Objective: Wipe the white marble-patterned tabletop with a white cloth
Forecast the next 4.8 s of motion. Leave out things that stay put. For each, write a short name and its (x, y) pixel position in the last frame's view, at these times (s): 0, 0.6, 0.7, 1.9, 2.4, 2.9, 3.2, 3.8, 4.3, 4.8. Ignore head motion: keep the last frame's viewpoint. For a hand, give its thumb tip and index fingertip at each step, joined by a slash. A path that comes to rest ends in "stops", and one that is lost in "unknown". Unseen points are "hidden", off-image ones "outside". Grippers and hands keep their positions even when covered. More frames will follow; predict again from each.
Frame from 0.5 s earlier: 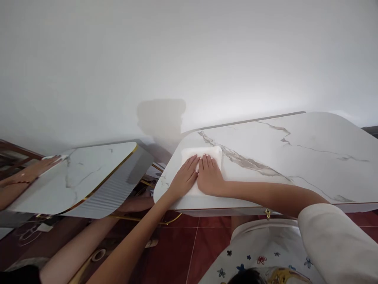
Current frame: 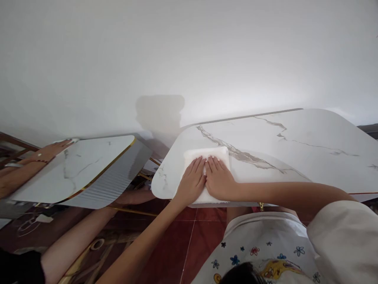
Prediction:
folded white cloth: (207, 170) (218, 136) (216, 132) (227, 127) (227, 146) (229, 168) (243, 163) (239, 128) (237, 121) (249, 119)
left hand: (204, 174)/(206, 160) (216, 138)/(218, 130) (215, 134)/(217, 126) (226, 129)/(227, 122) (226, 147)/(228, 137) (228, 172)/(228, 157) (243, 165)/(242, 151) (239, 128)/(239, 121) (237, 122)/(238, 116) (250, 119)/(250, 113)
right hand: (206, 178)/(206, 161) (218, 138)/(217, 130) (217, 134)/(216, 127) (228, 129)/(228, 122) (229, 147)/(228, 137) (232, 174)/(230, 158) (248, 167)/(244, 152) (241, 130)/(239, 122) (239, 122)/(237, 116) (253, 120)/(250, 113)

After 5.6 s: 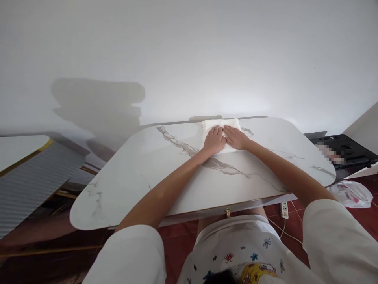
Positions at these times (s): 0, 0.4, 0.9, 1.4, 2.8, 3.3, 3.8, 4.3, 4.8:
folded white cloth: (222, 135) (223, 153) (228, 173) (239, 152) (235, 121) (240, 131) (245, 153) (251, 167) (255, 145)
left hand: (223, 137)/(222, 128) (224, 155)/(222, 143) (230, 177)/(227, 159) (240, 155)/(237, 142) (238, 122)/(237, 117) (242, 132)/(241, 124) (247, 156)/(245, 143) (258, 172)/(253, 155) (259, 149)/(255, 136)
right hand: (225, 138)/(222, 129) (227, 157)/(222, 144) (232, 178)/(226, 162) (242, 156)/(236, 143) (239, 122)/(235, 116) (244, 133)/(240, 125) (250, 158)/(243, 144) (261, 172)/(251, 156) (260, 148)/(253, 137)

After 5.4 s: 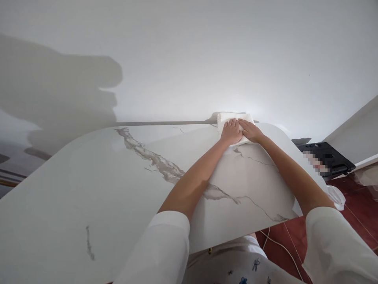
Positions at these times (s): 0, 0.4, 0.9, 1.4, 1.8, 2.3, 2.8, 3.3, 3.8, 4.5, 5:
folded white cloth: (236, 127) (236, 126) (240, 126) (247, 140) (253, 155) (262, 181) (275, 176) (259, 141) (250, 126) (255, 126) (261, 138)
left hand: (240, 130)/(238, 121) (240, 128)/(238, 119) (245, 130)/(243, 120) (252, 144)/(248, 132) (259, 161)/(254, 146) (268, 188)/(261, 166) (286, 182)/(278, 162) (267, 144)/(262, 132) (255, 128)/(253, 119) (263, 130)/(259, 121) (270, 143)/(264, 131)
right hand: (242, 130)/(236, 121) (242, 129)/(236, 120) (246, 129)/(241, 121) (253, 142)/(247, 133) (259, 160)/(252, 146) (269, 185)/(261, 166) (284, 179)/(275, 162) (267, 143)/(260, 133) (257, 128)/(251, 120) (263, 129)/(257, 121) (269, 142)/(263, 132)

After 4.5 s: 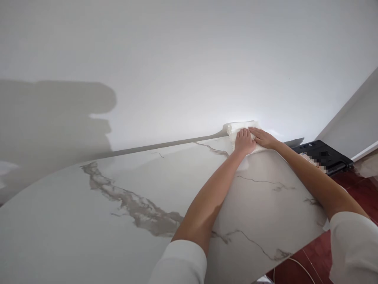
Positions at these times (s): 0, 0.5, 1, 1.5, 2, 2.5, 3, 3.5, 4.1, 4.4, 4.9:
folded white cloth: (244, 136) (252, 149) (267, 171) (281, 196) (289, 183) (262, 150) (247, 135) (253, 134) (270, 150) (286, 164) (296, 190)
left hand: (252, 139)/(248, 129) (261, 153)/(253, 140) (279, 177)/(267, 159) (298, 206)/(282, 180) (303, 190)/(287, 168) (270, 153)/(262, 141) (257, 137)/(251, 128) (263, 137)/(257, 127) (283, 154)/(274, 142) (299, 170)/(288, 153) (312, 200)/(298, 176)
right hand: (253, 138)/(246, 129) (261, 151)/(253, 141) (277, 174)/(265, 159) (292, 198)/(278, 180) (295, 184)/(283, 168) (268, 151)/(259, 142) (254, 134)/(249, 129) (261, 134)/(254, 127) (279, 151)/(271, 141) (297, 167)/(285, 154) (304, 191)/(293, 174)

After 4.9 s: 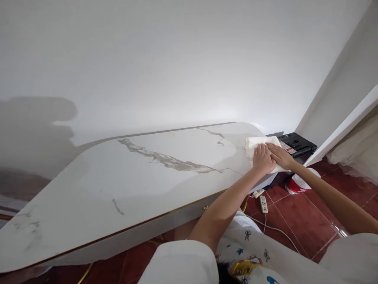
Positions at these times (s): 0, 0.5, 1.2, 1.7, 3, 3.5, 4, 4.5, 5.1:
folded white cloth: (265, 155) (224, 171) (80, 206) (86, 172) (119, 143) (104, 162) (87, 189) (71, 211) (110, 172)
left hand: (272, 157)/(265, 146) (227, 178)/(225, 161) (56, 220)/(80, 193) (71, 177)/(88, 164) (112, 148)/(121, 138) (100, 164)/(111, 152) (77, 195)/(93, 173) (62, 218)/(80, 190) (102, 177)/(114, 160)
right hand: (269, 155)/(264, 147) (226, 173)/(223, 160) (58, 217)/(83, 187) (69, 178)/(87, 160) (112, 145)/(119, 136) (100, 163)/(109, 150) (78, 193)/(91, 173) (63, 218)/(78, 192) (103, 178)/(111, 162)

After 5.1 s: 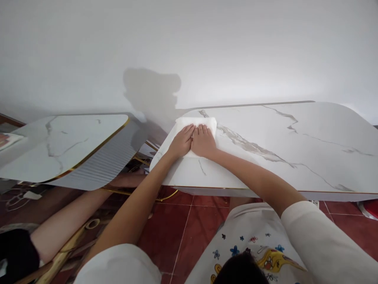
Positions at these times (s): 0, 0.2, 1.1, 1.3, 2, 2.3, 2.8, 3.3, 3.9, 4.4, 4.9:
folded white cloth: (196, 135) (197, 128) (200, 112) (209, 110) (208, 117) (204, 126) (198, 148) (203, 160) (208, 125) (210, 109) (211, 110)
left hand: (191, 138)/(197, 126) (194, 129)/(199, 119) (197, 114)/(202, 106) (205, 113)/(208, 105) (205, 119)/(210, 112) (201, 129)/(205, 119) (193, 152)/(199, 138) (198, 164)/(204, 147) (204, 128)/(208, 119) (207, 112)/(211, 105) (209, 112)/(211, 105)
right hand: (193, 139)/(196, 127) (195, 130)/(198, 120) (200, 112)/(201, 105) (208, 111)/(209, 104) (208, 119)/(210, 111) (203, 129)/(206, 118) (195, 153)/(199, 138) (200, 167)/(203, 148) (206, 129)/(207, 118) (209, 112)/(210, 104) (212, 111)/(212, 104)

